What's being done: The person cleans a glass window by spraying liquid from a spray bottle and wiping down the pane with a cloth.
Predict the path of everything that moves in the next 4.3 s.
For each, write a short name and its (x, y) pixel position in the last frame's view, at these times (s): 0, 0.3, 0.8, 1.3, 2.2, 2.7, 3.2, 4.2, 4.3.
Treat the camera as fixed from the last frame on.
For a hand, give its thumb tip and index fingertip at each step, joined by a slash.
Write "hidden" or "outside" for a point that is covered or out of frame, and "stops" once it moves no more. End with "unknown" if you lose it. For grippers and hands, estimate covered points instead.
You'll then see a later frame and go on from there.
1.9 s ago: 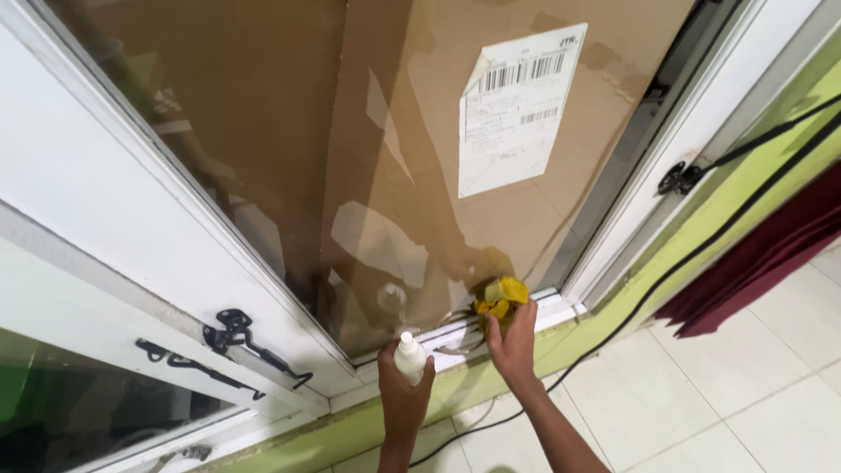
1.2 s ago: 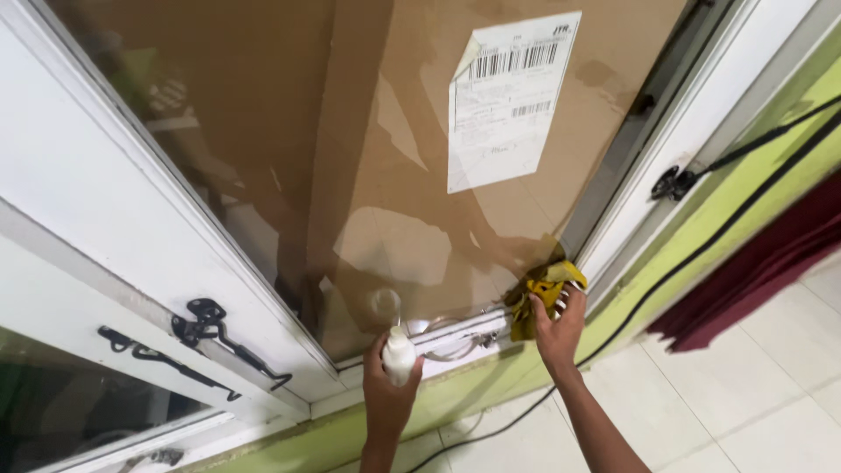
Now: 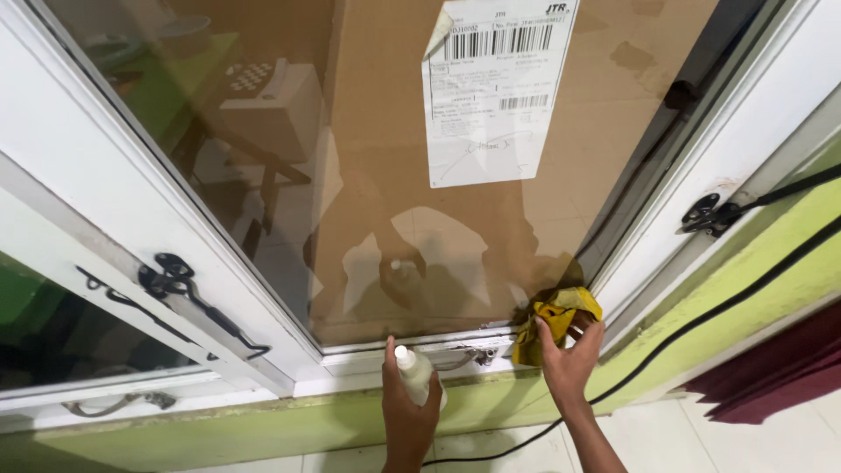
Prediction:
white spray bottle: (417, 374) (432, 356) (438, 360) (435, 355) (447, 369) (495, 344) (518, 330) (466, 345) (452, 348)
yellow cloth: (556, 318) (526, 320) (551, 316) (502, 316) (556, 312) (559, 344) (577, 352) (569, 353) (567, 353)
left hand: (434, 373)/(392, 338) (449, 359)/(414, 321) (456, 363)/(428, 324) (452, 357)/(422, 320) (464, 366)/(432, 337) (508, 352)/(491, 311) (526, 327)/(518, 300) (477, 342)/(466, 316) (466, 342)/(452, 317)
right hand: (541, 320)/(575, 312) (508, 323)/(540, 311) (531, 323)/(565, 310) (493, 329)/(518, 310) (538, 321)/(567, 313) (549, 344)/(578, 335) (566, 353)/(598, 346) (558, 354)/(589, 344) (557, 354)/(589, 344)

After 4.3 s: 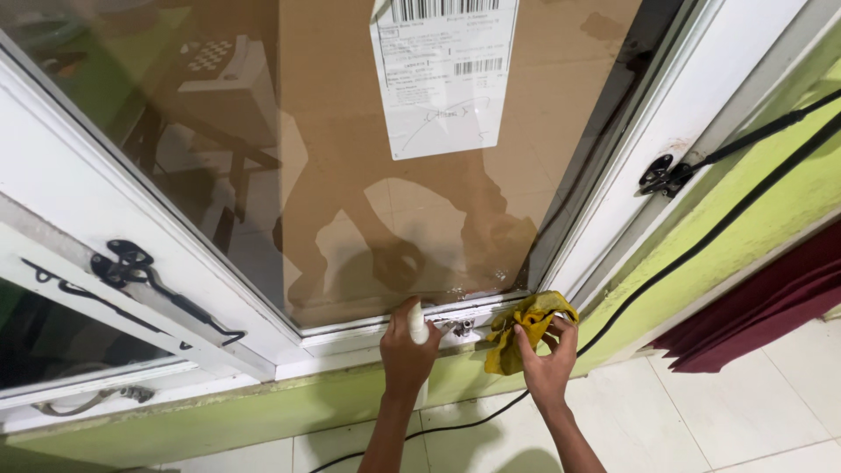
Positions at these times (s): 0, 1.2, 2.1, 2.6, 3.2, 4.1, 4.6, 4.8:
white spray bottle: (418, 327) (357, 348) (343, 337) (344, 337) (354, 327) (348, 326) stops
yellow cloth: (528, 326) (505, 301) (517, 291) (520, 296) (520, 296) (467, 319) (516, 297) (514, 300)
left hand: (431, 320)/(417, 297) (376, 340)/(351, 318) (366, 336)/(347, 318) (366, 338)/(349, 317) (371, 329)/(358, 312) (369, 322)/(353, 314) stops
right hand: (519, 327)/(548, 316) (497, 290)/(518, 294) (498, 297)/(530, 288) (508, 296)/(536, 293) (511, 297)/(532, 288) (467, 303)/(487, 295) (509, 289)/(526, 290) (508, 289)/(527, 293)

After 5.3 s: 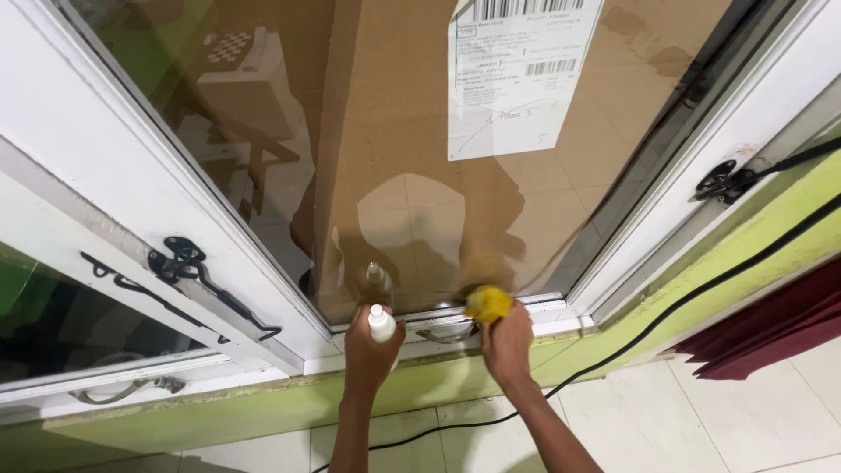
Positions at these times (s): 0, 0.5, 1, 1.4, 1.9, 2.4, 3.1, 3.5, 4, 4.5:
yellow cloth: (488, 306) (565, 287) (569, 283) (491, 288) (567, 278) (567, 292) (497, 306) (540, 299) (582, 273) (572, 280)
right hand: (486, 318)/(493, 301) (547, 293)/(577, 287) (552, 284)/(583, 278) (480, 299)/(504, 280) (541, 287)/(575, 277) (545, 296)/(578, 288) (490, 322)/(495, 300) (531, 317)/(547, 294) (561, 292)/(595, 275) (555, 297)/(584, 278)

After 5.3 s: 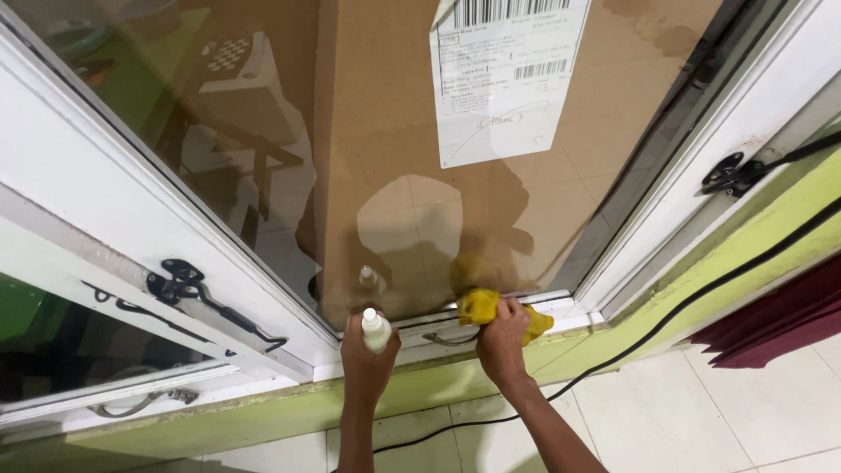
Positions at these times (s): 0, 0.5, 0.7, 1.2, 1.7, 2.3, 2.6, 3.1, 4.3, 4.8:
white spray bottle: (376, 332) (374, 334) (377, 334) (377, 339) (382, 341) (382, 334) (380, 334) (375, 333) (435, 360) (465, 332)
yellow cloth: (494, 311) (566, 285) (521, 300) (553, 290) (574, 283) (577, 288) (592, 269) (551, 296) (557, 349) (562, 340)
left hand: (395, 332)/(378, 317) (394, 332)/(377, 318) (396, 333)/(378, 318) (400, 333)/(378, 321) (405, 337)/(382, 321) (405, 331)/(384, 326) (405, 330)/(382, 326) (399, 328)/(377, 321) (451, 348)/(427, 321) (477, 321)/(461, 294)
right hand: (494, 326)/(496, 302) (544, 310)/(575, 291) (506, 317)/(534, 295) (540, 312)/(565, 292) (560, 297)/(593, 275) (565, 301)/(593, 279) (579, 288)/(604, 268) (536, 310)/(563, 290) (550, 363)/(575, 337) (556, 353)/(579, 328)

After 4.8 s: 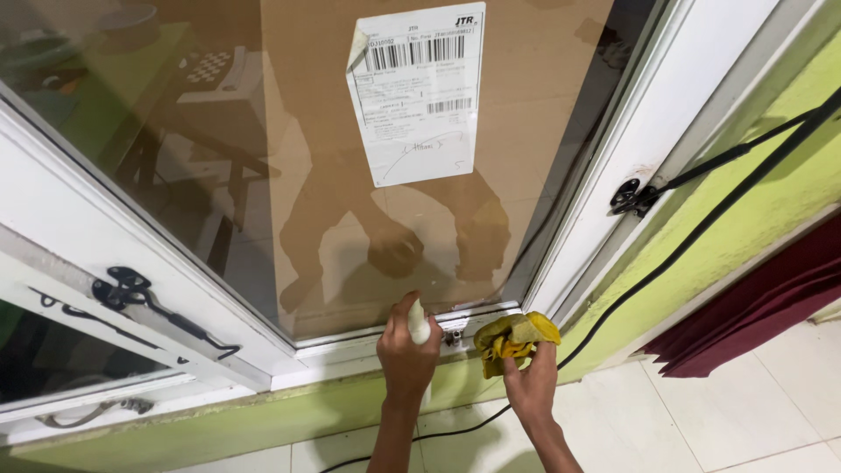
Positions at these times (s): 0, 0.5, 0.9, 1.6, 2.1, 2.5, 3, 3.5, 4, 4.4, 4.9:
white spray bottle: (418, 326) (458, 322) (452, 324) (449, 328) (356, 344) (303, 342) (307, 338) stops
yellow cloth: (515, 338) (525, 333) (529, 334) (521, 337) (515, 294) (439, 304) (480, 298) (445, 301) (507, 286) (507, 274) (431, 293)
left hand: (430, 316)/(415, 290) (471, 321)/(461, 290) (465, 325)/(453, 294) (457, 324)/(450, 301) (374, 341)/(338, 317) (326, 332)/(302, 321) stops
right hand: (508, 350)/(531, 327) (517, 346)/(539, 326) (522, 349)/(540, 333) (512, 352)/(534, 330) (503, 301)/(523, 288) (436, 323)/(453, 302) (472, 314)/(489, 294) (436, 322)/(455, 309) (496, 292)/(523, 282) (493, 286)/(520, 276) (434, 315)/(447, 290)

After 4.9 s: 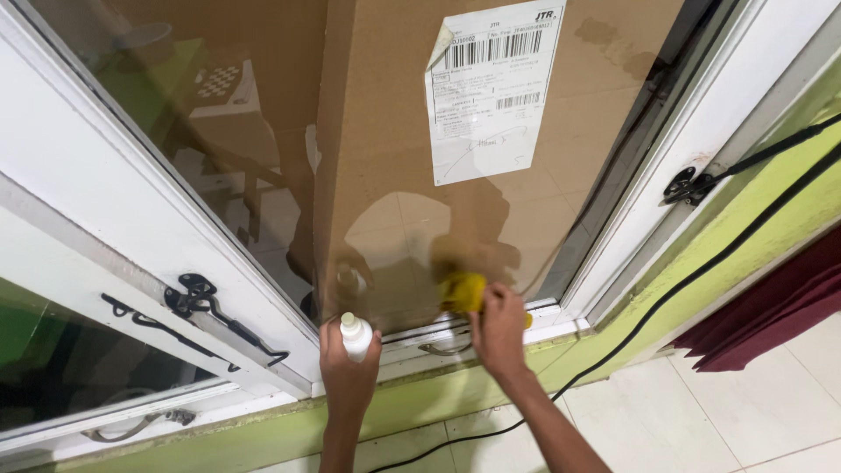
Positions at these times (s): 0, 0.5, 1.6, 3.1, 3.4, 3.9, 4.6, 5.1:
white spray bottle: (356, 338) (357, 346) (363, 344) (373, 334) (373, 334) (380, 334) (373, 334) (372, 350)
yellow cloth: (468, 293) (565, 270) (504, 305) (574, 271) (551, 299) (460, 331) (563, 287) (488, 301)
left hand: (376, 334)/(352, 320) (377, 340)/(353, 327) (381, 340)/(362, 323) (392, 331)/(372, 316) (392, 333)/(373, 317) (401, 333)/(381, 316) (394, 330)/(373, 316) (390, 343)/(353, 326)
right hand: (472, 314)/(484, 289) (555, 287)/(581, 270) (511, 322)/(519, 302) (559, 284)/(586, 271) (542, 311)/(558, 294) (446, 344)/(448, 323) (550, 291)/(569, 287) (481, 314)/(494, 295)

